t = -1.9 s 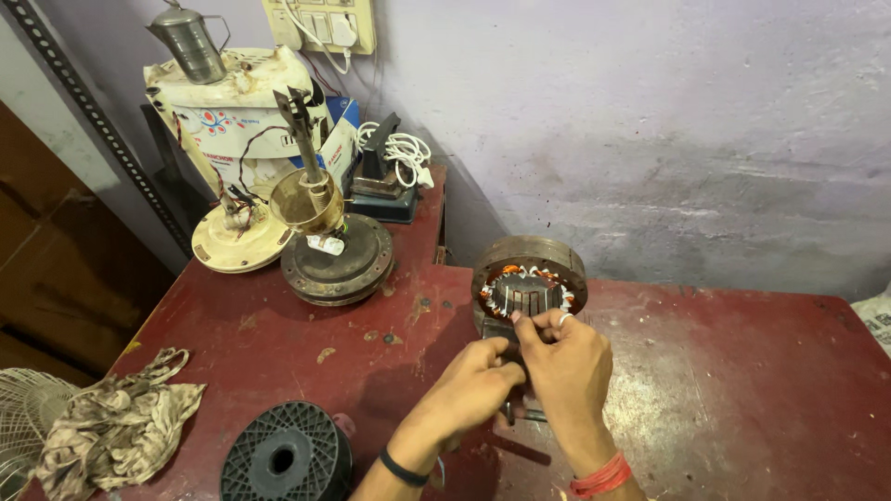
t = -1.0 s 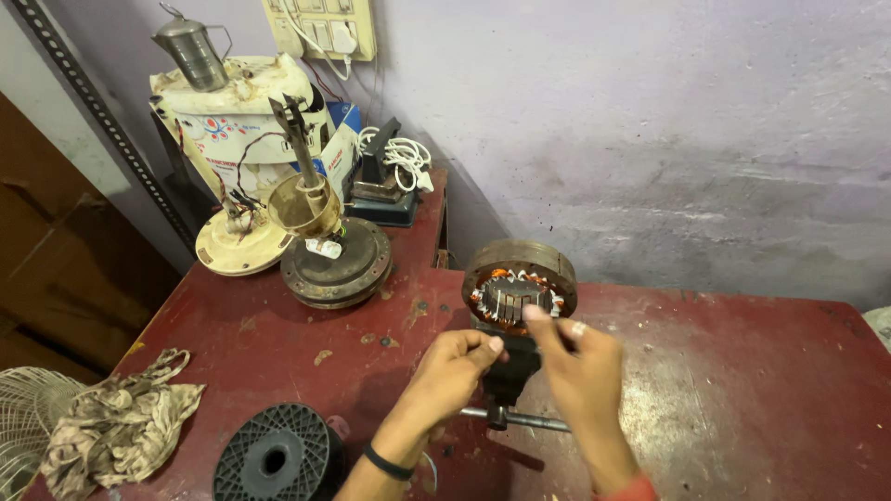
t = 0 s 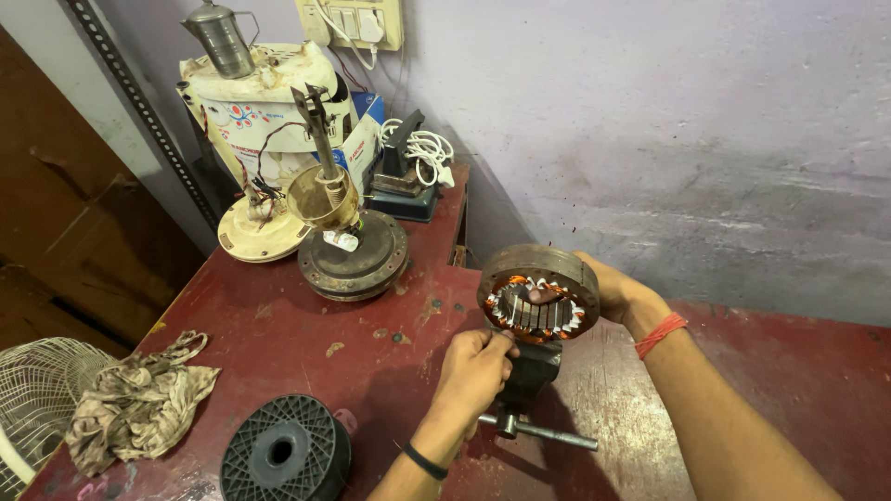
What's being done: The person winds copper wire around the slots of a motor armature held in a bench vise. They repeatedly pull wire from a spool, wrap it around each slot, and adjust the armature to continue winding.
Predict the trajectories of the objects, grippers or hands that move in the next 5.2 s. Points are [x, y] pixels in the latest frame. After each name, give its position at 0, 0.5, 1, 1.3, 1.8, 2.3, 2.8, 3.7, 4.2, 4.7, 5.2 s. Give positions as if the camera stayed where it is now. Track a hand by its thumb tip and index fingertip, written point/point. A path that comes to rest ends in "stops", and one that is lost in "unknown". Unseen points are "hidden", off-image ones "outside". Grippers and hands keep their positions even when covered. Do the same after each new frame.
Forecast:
thin copper wire: [511, 331] [506, 336] [506, 334] [490, 332] [384, 451] stops
left hand: [509, 336]/[515, 359] [501, 349]/[506, 370] [498, 346]/[504, 370] [488, 337]/[492, 359] [499, 348]/[474, 352] [518, 331]/[479, 285] [515, 330]/[491, 288] [506, 338]/[504, 284] [508, 339]/[506, 285] [504, 337]/[505, 284] [508, 325]/[511, 269]
right hand: [538, 297]/[528, 279] [533, 290]/[534, 291] [543, 271]/[537, 263] [549, 271]/[537, 258] [551, 267]/[539, 257] [531, 294]/[513, 273] [543, 274]/[536, 265] [561, 267]/[548, 279] [594, 327]/[590, 278] [519, 335]/[529, 304] [517, 334]/[529, 301]

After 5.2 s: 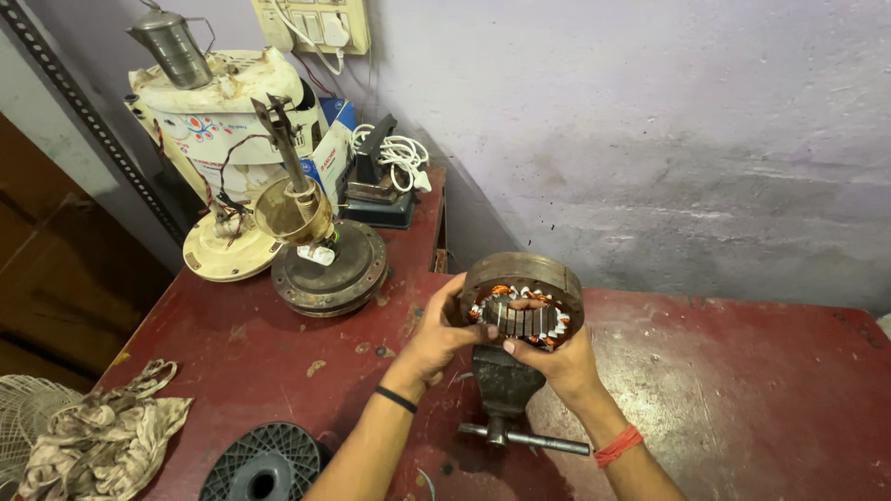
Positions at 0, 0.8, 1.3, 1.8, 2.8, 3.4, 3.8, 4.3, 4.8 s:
black plastic wire spool: [265, 472] [265, 472] [265, 472] [265, 472] [265, 472] [265, 472] [287, 481] outside [267, 399]
thin copper wire: [417, 472] [417, 472] [417, 472] [417, 472] [417, 472] [417, 472] [417, 472] [417, 472] [370, 490]
left hand: [498, 338]/[496, 279] [489, 335]/[497, 279] [491, 338]/[497, 282] [491, 343]/[495, 282] [492, 338]/[490, 282] [484, 350]/[458, 285] outside/[302, 411] outside/[311, 409] [258, 391]/[220, 353]
right hand: [507, 345]/[517, 310] [507, 339]/[524, 294] [509, 347]/[521, 302] [507, 343]/[520, 301] [511, 342]/[524, 305] [588, 347]/[612, 303] [483, 465]/[485, 451] outside/[385, 463] outside

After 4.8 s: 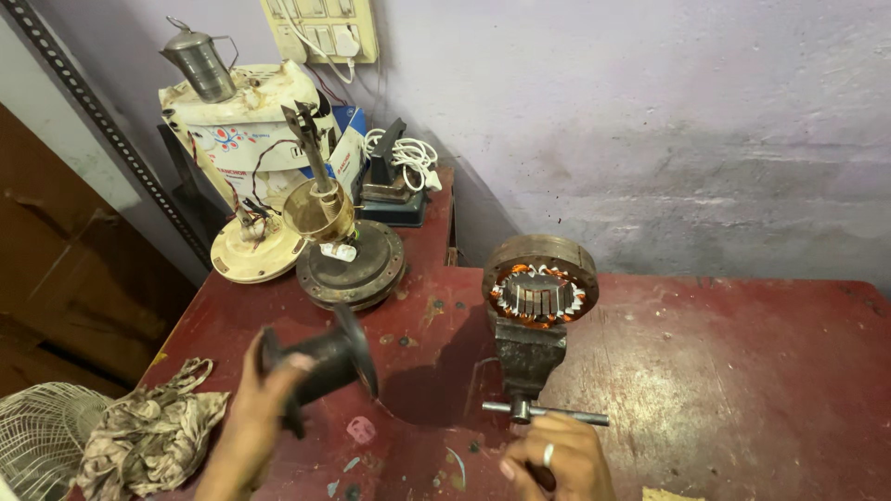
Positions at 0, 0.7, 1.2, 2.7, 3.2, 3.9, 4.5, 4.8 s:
black plastic wire spool: [317, 367] [348, 446] stops
thin copper wire: [425, 423] [501, 351] [499, 324] [504, 363] [515, 327] [526, 324] [523, 324] [520, 341]
left hand: [307, 364]/[264, 337] [441, 374]/[409, 294] [511, 312]/[516, 272] [505, 393]/[505, 402] [500, 321]/[495, 331] [505, 339]/[518, 315] [515, 339]/[513, 319] [515, 361]/[516, 380]
right hand: [509, 463]/[518, 470] [505, 345]/[518, 349] [503, 332]/[512, 332] [504, 347]/[508, 327] [521, 335]/[523, 329] [524, 331]/[527, 325] stops

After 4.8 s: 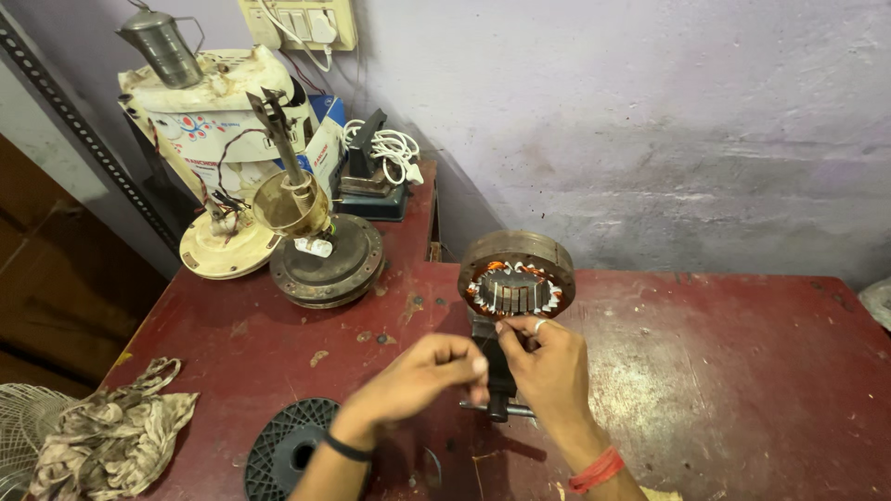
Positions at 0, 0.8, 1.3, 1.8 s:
thin copper wire: [490, 345] [467, 359] [458, 369] [497, 353]
left hand: [489, 362]/[490, 381] [225, 438]/[230, 388] [311, 496]/[371, 362] [499, 385]/[479, 365]

